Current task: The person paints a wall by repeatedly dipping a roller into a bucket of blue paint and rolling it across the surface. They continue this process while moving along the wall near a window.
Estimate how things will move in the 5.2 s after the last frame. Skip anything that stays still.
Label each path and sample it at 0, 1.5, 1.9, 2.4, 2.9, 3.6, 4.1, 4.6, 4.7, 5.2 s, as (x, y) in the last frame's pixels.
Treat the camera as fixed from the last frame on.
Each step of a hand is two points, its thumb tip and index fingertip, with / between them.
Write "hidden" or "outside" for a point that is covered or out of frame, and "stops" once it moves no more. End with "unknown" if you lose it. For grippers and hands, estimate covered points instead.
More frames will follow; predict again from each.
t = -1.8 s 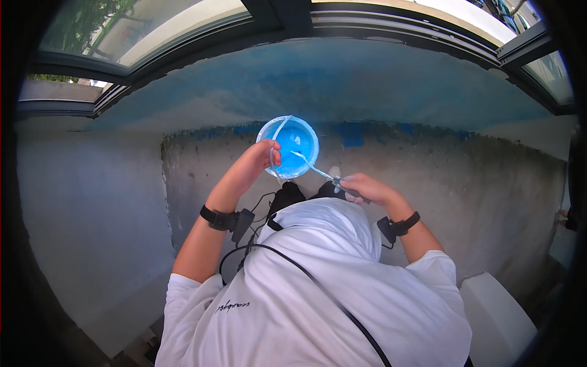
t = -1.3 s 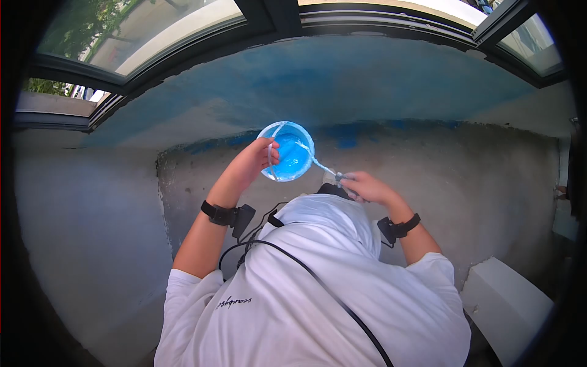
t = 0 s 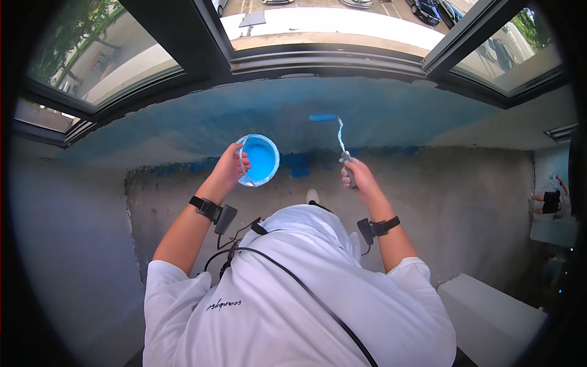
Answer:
small bucket of blue paint: (256, 161) (258, 161) (262, 164) (267, 160) (264, 165) (259, 170) (260, 178) (263, 193) (264, 194) (285, 182)
small paint roller with gray handle: (340, 138) (342, 126) (357, 127) (354, 133) (358, 133) (339, 142) (299, 180) (294, 196) (294, 196) (312, 182)
left hand: (241, 145)/(245, 156) (235, 156)/(245, 163) (239, 156)/(248, 163) (243, 155)/(251, 162) (242, 155)/(251, 163) (245, 152)/(251, 161) (262, 151)/(263, 162) (272, 162)/(271, 174) (274, 163)/(273, 175) (293, 151)/(292, 163)
right hand: (344, 162)/(342, 164) (347, 135)/(345, 139) (366, 140)/(360, 142) (357, 140)/(354, 143) (360, 145)/(357, 147) (354, 171)/(351, 171) (328, 209)/(331, 203) (308, 207)/(316, 214) (308, 207)/(317, 215) (324, 194)/(331, 192)

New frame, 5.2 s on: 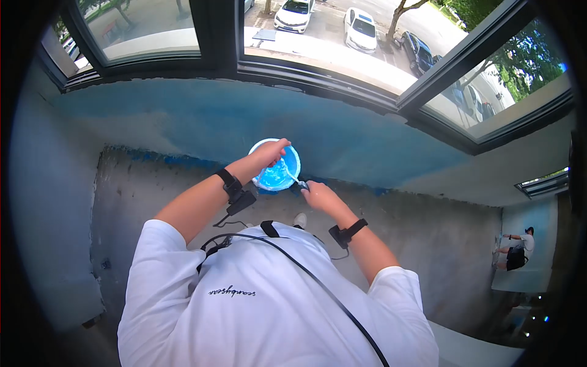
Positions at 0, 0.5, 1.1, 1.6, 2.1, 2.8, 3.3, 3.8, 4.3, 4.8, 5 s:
small bucket of blue paint: (274, 168) (315, 154) (324, 155) (327, 150) (317, 150) (291, 156) (300, 157) (311, 158) (306, 162) (294, 162) (286, 166)
small paint roller with gray handle: (293, 178) (335, 169) (336, 176) (341, 170) (362, 155) (362, 155) (387, 156) (372, 162) (362, 161) (350, 151) (341, 151)
left hand: (288, 142)/(284, 154) (305, 137)/(307, 147) (311, 140)/(315, 150) (316, 134)/(319, 144) (303, 135)/(306, 144) (275, 146)/(280, 154) (285, 144)/(289, 152) (295, 144)/(299, 152) (289, 148)/(294, 157) (276, 154)/(281, 162) (269, 158)/(274, 165)
right hand: (303, 190)/(309, 191) (349, 186)/(349, 186) (350, 188)/(345, 194) (354, 191)/(352, 194) (360, 167)/(358, 170) (363, 163)/(360, 165) (387, 170)/(385, 172) (371, 171)/(370, 173) (361, 169)/(358, 171) (350, 159)/(346, 162) (341, 157)/(338, 160)

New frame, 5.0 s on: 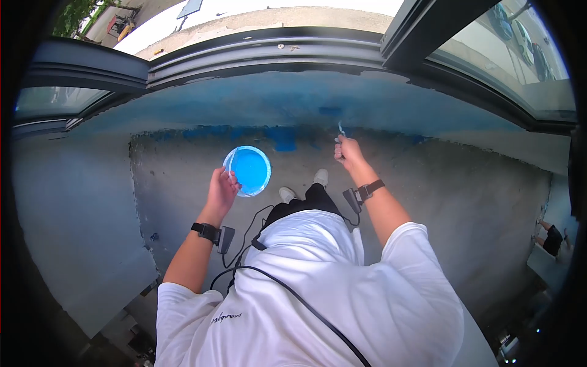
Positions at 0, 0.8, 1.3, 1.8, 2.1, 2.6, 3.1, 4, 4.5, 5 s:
small bucket of blue paint: (247, 171) (257, 165) (251, 168) (259, 161) (262, 170) (254, 180) (255, 174) (272, 174) (276, 179) (272, 182)
small paint roller with gray handle: (339, 126) (331, 128) (368, 147) (420, 143) (412, 141) (430, 142) (435, 146) (434, 147) (417, 144) (400, 160)
left hand: (222, 166)/(230, 174) (262, 161)/(265, 165) (262, 161)/(261, 168) (251, 148)/(251, 155) (239, 158)/(242, 167) (215, 173)/(224, 182) (216, 164)/(224, 174) (229, 164)/(236, 174) (237, 168)/(243, 177) (245, 167)/(252, 174)
right hand: (340, 135)/(336, 140) (337, 133)/(332, 140) (372, 174)/(365, 177) (418, 173)/(415, 177) (410, 155)/(405, 160) (426, 168)/(422, 174) (432, 171)/(428, 175) (428, 172)/(426, 174) (412, 159)/(410, 163) (405, 191)/(406, 197)

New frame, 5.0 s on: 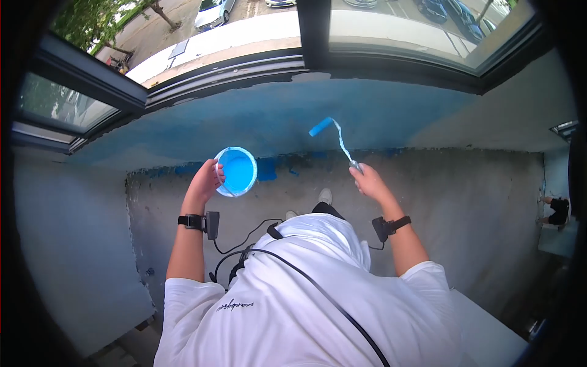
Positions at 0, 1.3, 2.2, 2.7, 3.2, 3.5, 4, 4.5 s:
small bucket of blue paint: (236, 172) (213, 198) (242, 181) (297, 152) (305, 148) (288, 158) (286, 155) (294, 154)
small paint roller with gray handle: (341, 142) (247, 187) (281, 187) (338, 165) (383, 128) (375, 133) (372, 128) (393, 122)
left hand: (215, 159)/(220, 166) (211, 175)/(220, 182) (243, 155)/(248, 163) (288, 135)/(292, 144) (285, 138)/(289, 145) (268, 145)/(272, 153) (261, 149)/(267, 156) (272, 148)/(277, 155)
right hand: (351, 168)/(356, 175) (263, 203)/(275, 199) (308, 194)/(300, 209) (361, 188)/(360, 197) (385, 141)/(381, 147) (375, 138)/(373, 144) (372, 132)/(370, 137) (395, 138)/(392, 143)

